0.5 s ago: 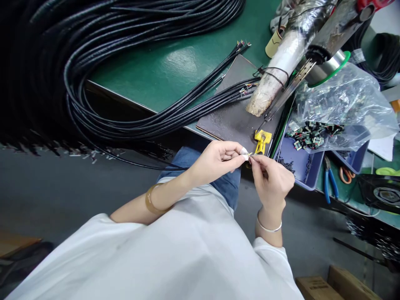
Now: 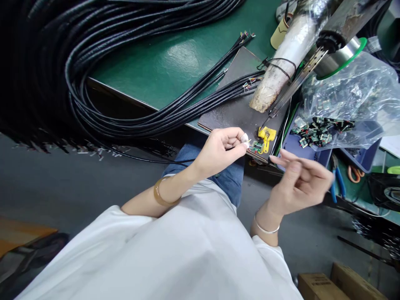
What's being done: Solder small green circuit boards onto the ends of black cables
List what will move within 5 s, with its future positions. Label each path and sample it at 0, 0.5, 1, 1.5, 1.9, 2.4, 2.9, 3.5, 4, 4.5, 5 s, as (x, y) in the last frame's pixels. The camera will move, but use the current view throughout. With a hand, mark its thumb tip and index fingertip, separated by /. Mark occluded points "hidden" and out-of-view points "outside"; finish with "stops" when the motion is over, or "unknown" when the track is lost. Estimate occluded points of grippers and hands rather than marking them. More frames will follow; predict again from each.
black cable: (241, 143) (240, 136) (242, 130) (242, 131) (243, 130) (239, 145) (244, 139) (244, 131) (247, 130) (244, 141) (240, 147)
small green circuit board: (257, 147) (260, 138) (266, 132) (263, 134) (265, 132) (260, 150) (259, 143) (261, 135) (265, 133) (264, 143) (257, 151)
left hand: (250, 147)/(244, 148) (253, 137)/(250, 145) (257, 131)/(253, 139) (254, 133)/(251, 139) (256, 133)/(253, 139) (252, 149)/(248, 155) (255, 144)/(246, 150) (256, 134)/(249, 142) (259, 133)/(251, 140) (256, 145)/(251, 145) (255, 149)/(248, 151)
right hand: (293, 161)/(303, 160) (260, 148)/(261, 150) (264, 143)/(264, 142) (263, 144)/(264, 145) (265, 142)/(264, 145) (268, 144)/(271, 147) (291, 165)/(292, 161) (261, 146)/(261, 146) (263, 146)/(261, 150) (266, 148)/(268, 151) (253, 157)/(256, 153)

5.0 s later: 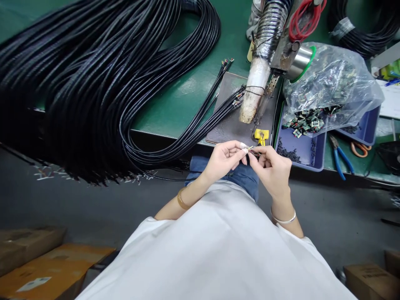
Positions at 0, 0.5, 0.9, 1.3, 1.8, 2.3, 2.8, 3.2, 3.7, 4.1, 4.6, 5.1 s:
black cable: (240, 151) (240, 156) (240, 148) (241, 144) (243, 138) (242, 138) (242, 148) (241, 147) (241, 153) (243, 150) (243, 150) (243, 155)
small green circuit board: (254, 151) (255, 154) (254, 148) (253, 143) (256, 136) (256, 137) (259, 146) (258, 148) (257, 150) (253, 149) (253, 150) (252, 155)
left hand: (250, 151)/(247, 152) (251, 157)/(251, 157) (249, 149)/(245, 149) (249, 144)/(244, 146) (252, 138)/(247, 140) (251, 139)/(246, 140) (253, 148)/(249, 147) (248, 147)/(246, 148) (252, 155)/(249, 155) (252, 151)/(246, 150) (252, 151)/(246, 152) (253, 159)/(249, 159)
right hand: (252, 156)/(254, 153) (254, 156)/(255, 159) (279, 152)/(283, 144) (256, 150)/(257, 152) (259, 146)/(259, 147) (258, 148)/(259, 152) (263, 145)/(265, 146) (259, 155)/(261, 149) (261, 147)/(257, 147) (257, 154)/(252, 145) (257, 156)/(252, 147) (255, 155)/(250, 152)

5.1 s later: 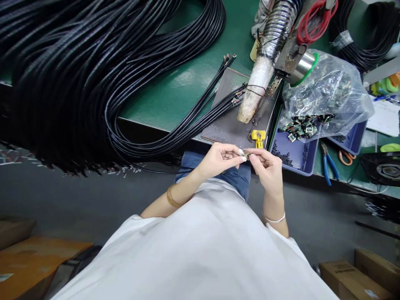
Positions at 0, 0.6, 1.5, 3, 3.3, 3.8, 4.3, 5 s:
black cable: (238, 154) (237, 150) (234, 147) (235, 141) (234, 143) (233, 150) (234, 149) (235, 141)
small green circuit board: (247, 155) (247, 152) (249, 147) (251, 140) (251, 142) (251, 149) (250, 151) (250, 140)
left hand: (248, 159)/(244, 159) (244, 152)/(241, 153) (242, 147)/(243, 149) (243, 139)/(246, 143) (245, 141)/(245, 143) (243, 151)/(244, 151) (243, 150)/(243, 151) (246, 139)/(246, 142)
right hand: (250, 155)/(245, 152) (251, 160)/(247, 149) (252, 153)/(254, 155) (253, 147)/(253, 151) (253, 149)/(253, 151) (256, 153)/(255, 145) (260, 152)/(263, 149) (252, 147)/(253, 149)

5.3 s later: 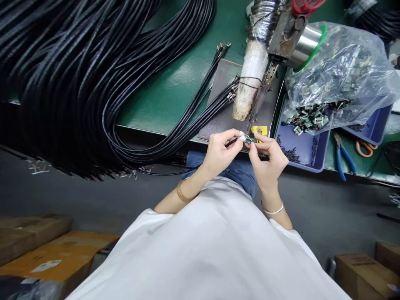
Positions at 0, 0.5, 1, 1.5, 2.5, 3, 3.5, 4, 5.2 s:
black cable: (233, 141) (232, 139) (232, 140) (232, 140) (232, 143) (232, 142) (232, 140) (233, 142) (234, 154)
small green circuit board: (249, 139) (250, 138) (248, 140) (249, 140) (249, 142) (250, 138) (251, 137) (252, 141) (253, 152)
left hand: (244, 139)/(245, 143) (244, 137)/(245, 140) (243, 137)/(243, 142) (244, 136)/(243, 142) (242, 144)/(238, 145) (244, 140)/(244, 138) (244, 139)/(244, 139) (244, 141)/(245, 142) (243, 157)/(240, 158)
right hand: (252, 146)/(252, 147) (252, 143)/(251, 146) (251, 146)/(251, 150) (253, 147)/(252, 151) (281, 149)/(287, 143) (252, 144)/(253, 147) (252, 143)/(251, 146) (253, 146)/(252, 148) (267, 155)/(269, 149)

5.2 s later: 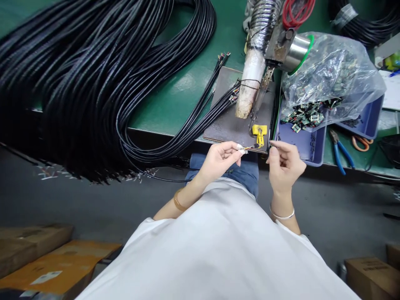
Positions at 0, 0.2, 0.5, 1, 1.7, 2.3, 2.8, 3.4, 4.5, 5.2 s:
black cable: (238, 150) (238, 149) (238, 148) (236, 143) (239, 131) (237, 141) (234, 148) (244, 175) (239, 152) (236, 149)
small green circuit board: (255, 147) (252, 148) (251, 148) (249, 139) (254, 129) (255, 136) (249, 140) (261, 173) (257, 141) (251, 145)
left hand: (247, 152)/(243, 154) (246, 151)/(243, 147) (244, 151)/(245, 148) (244, 145)/(243, 141) (247, 133)/(247, 132) (247, 144)/(242, 147) (243, 150)/(247, 151) (256, 177)/(258, 174) (248, 152)/(249, 153) (249, 152)/(248, 147)
right hand: (269, 149)/(270, 144) (255, 149)/(254, 147) (254, 148)/(253, 149) (275, 146)/(279, 136) (255, 139)/(255, 140) (259, 142)/(261, 144) (254, 155)/(255, 155) (283, 138)/(284, 137) (258, 148)/(255, 153) (281, 147)/(285, 140)

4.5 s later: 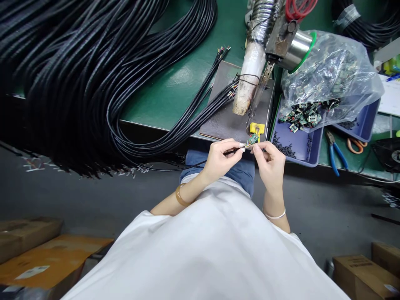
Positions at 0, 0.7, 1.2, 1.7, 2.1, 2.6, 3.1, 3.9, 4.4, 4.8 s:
black cable: (235, 149) (232, 147) (233, 133) (236, 126) (236, 126) (238, 131) (231, 169) (195, 173) (195, 173) hidden
small green circuit board: (254, 139) (248, 143) (247, 131) (251, 124) (251, 123) (251, 131) (244, 171) (220, 173) (220, 173) hidden
black cable: hidden hidden hidden hidden hidden hidden hidden (192, 75) (133, 51) (240, 157)
left hand: (245, 150)/(245, 151) (245, 150)/(245, 145) (246, 134)/(242, 138) (247, 129)/(243, 133) (247, 129)/(243, 133) (247, 136)/(243, 138) (239, 169)/(238, 169) (189, 86)/(189, 85) (162, 90)/(147, 30) (243, 162)/(244, 159)
right hand: (255, 146)/(252, 152) (278, 146)/(282, 139) (251, 143)/(251, 145) (250, 137)/(250, 138) (251, 137)/(250, 138) (268, 134)/(270, 135) (298, 156)/(313, 145) (295, 140)/(298, 143) (293, 130)/(295, 133) (294, 136)/(296, 139)

